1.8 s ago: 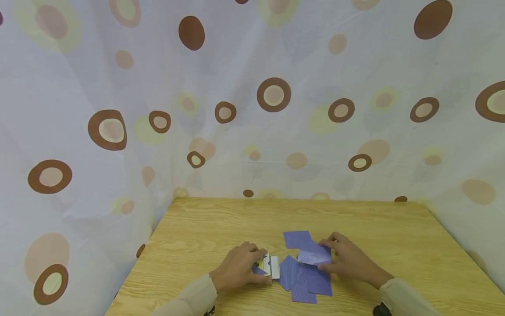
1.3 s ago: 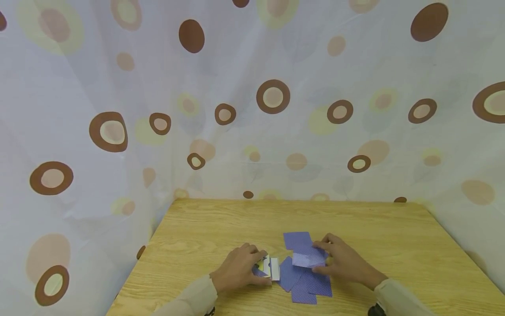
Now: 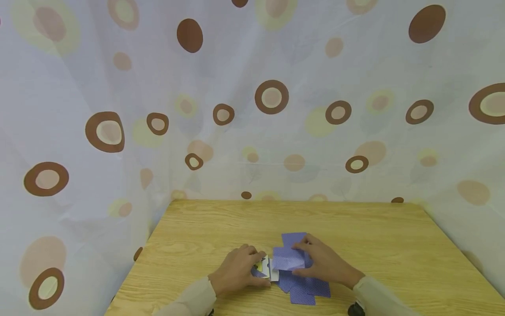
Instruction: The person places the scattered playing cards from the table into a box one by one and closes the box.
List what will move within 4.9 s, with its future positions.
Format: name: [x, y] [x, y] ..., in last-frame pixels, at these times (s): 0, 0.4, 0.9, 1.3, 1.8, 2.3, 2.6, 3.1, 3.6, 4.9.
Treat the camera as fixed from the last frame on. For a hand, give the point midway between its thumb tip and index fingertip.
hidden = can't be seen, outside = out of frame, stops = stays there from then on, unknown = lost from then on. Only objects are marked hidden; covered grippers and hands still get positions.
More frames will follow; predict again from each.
blue-backed playing card: [289, 259] [285, 264] [284, 268] [280, 269] [276, 268] [276, 268] [276, 268] [273, 268] [273, 269] hidden
right hand: [295, 255] [292, 260] [289, 264] [284, 265] [280, 265] [282, 262] [284, 264] [275, 266] [277, 269] [303, 244]

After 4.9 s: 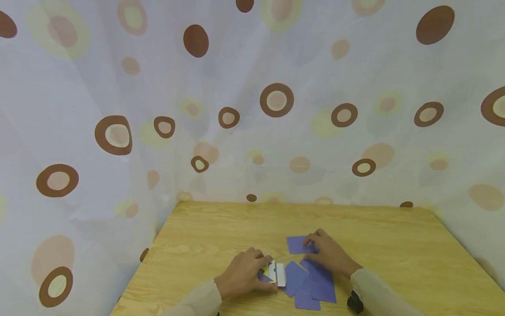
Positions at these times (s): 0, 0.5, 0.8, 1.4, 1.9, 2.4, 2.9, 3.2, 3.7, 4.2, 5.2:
blue-backed playing card: [301, 245] [302, 245] [303, 246] [306, 244] [307, 247] [309, 248] [308, 252] [308, 254] [306, 258] [304, 258] [297, 265]
right hand: [308, 248] [307, 245] [308, 244] [312, 244] [313, 246] [315, 248] [314, 250] [314, 252] [312, 255] [309, 256] [301, 262]

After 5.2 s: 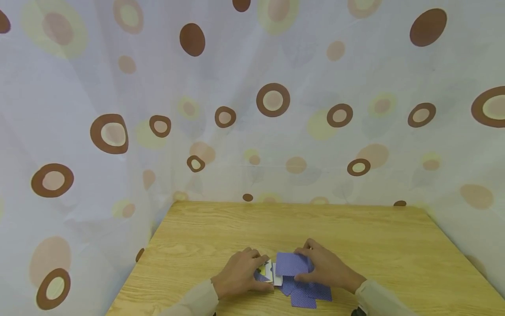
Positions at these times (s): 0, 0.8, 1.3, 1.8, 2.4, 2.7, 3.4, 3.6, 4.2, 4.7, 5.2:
blue-backed playing card: [293, 264] [288, 269] [287, 269] [289, 268] [287, 271] [285, 272] [279, 272] [278, 272] [277, 271] stops
right hand: [297, 261] [293, 265] [292, 265] [294, 263] [291, 267] [288, 267] [281, 267] [279, 267] [282, 265] [280, 266] [277, 266]

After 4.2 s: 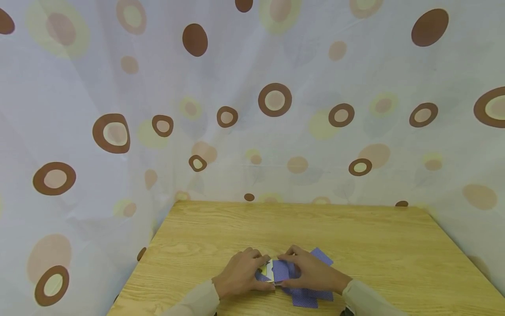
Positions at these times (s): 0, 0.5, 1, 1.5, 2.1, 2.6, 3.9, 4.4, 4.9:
blue-backed playing card: [324, 295] [324, 295] [324, 295] [324, 295] [324, 295] [324, 295] [320, 280] [322, 280] [325, 277]
right hand: [283, 264] [282, 265] [279, 265] [280, 272] [283, 260] [315, 257] [323, 268] [324, 265] [331, 270]

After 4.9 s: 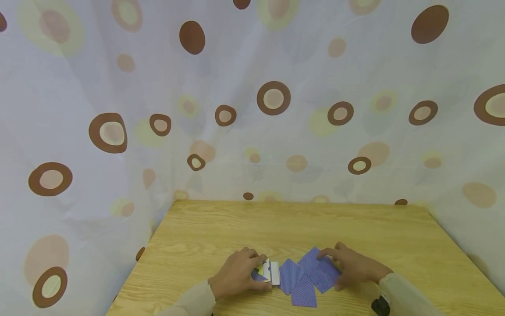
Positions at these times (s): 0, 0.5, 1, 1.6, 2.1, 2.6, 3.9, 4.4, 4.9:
blue-backed playing card: [324, 276] [325, 271] [326, 266] [326, 267] [324, 260] [322, 258] [306, 262] [300, 266] [292, 268]
right hand: [330, 269] [333, 264] [326, 259] [331, 262] [327, 255] [326, 254] [309, 259] [303, 261] [297, 263]

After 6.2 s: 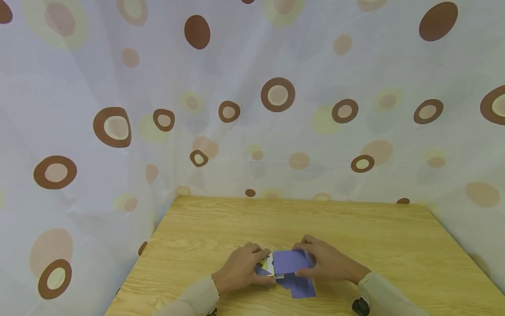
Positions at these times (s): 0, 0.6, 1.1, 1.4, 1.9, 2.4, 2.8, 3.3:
blue-backed playing card: [290, 262] [287, 264] [283, 265] [282, 265] [281, 265] [279, 265] [279, 265] hidden
right hand: [297, 257] [289, 260] [282, 261] [281, 261] [285, 260] [282, 261] [284, 268] [290, 254]

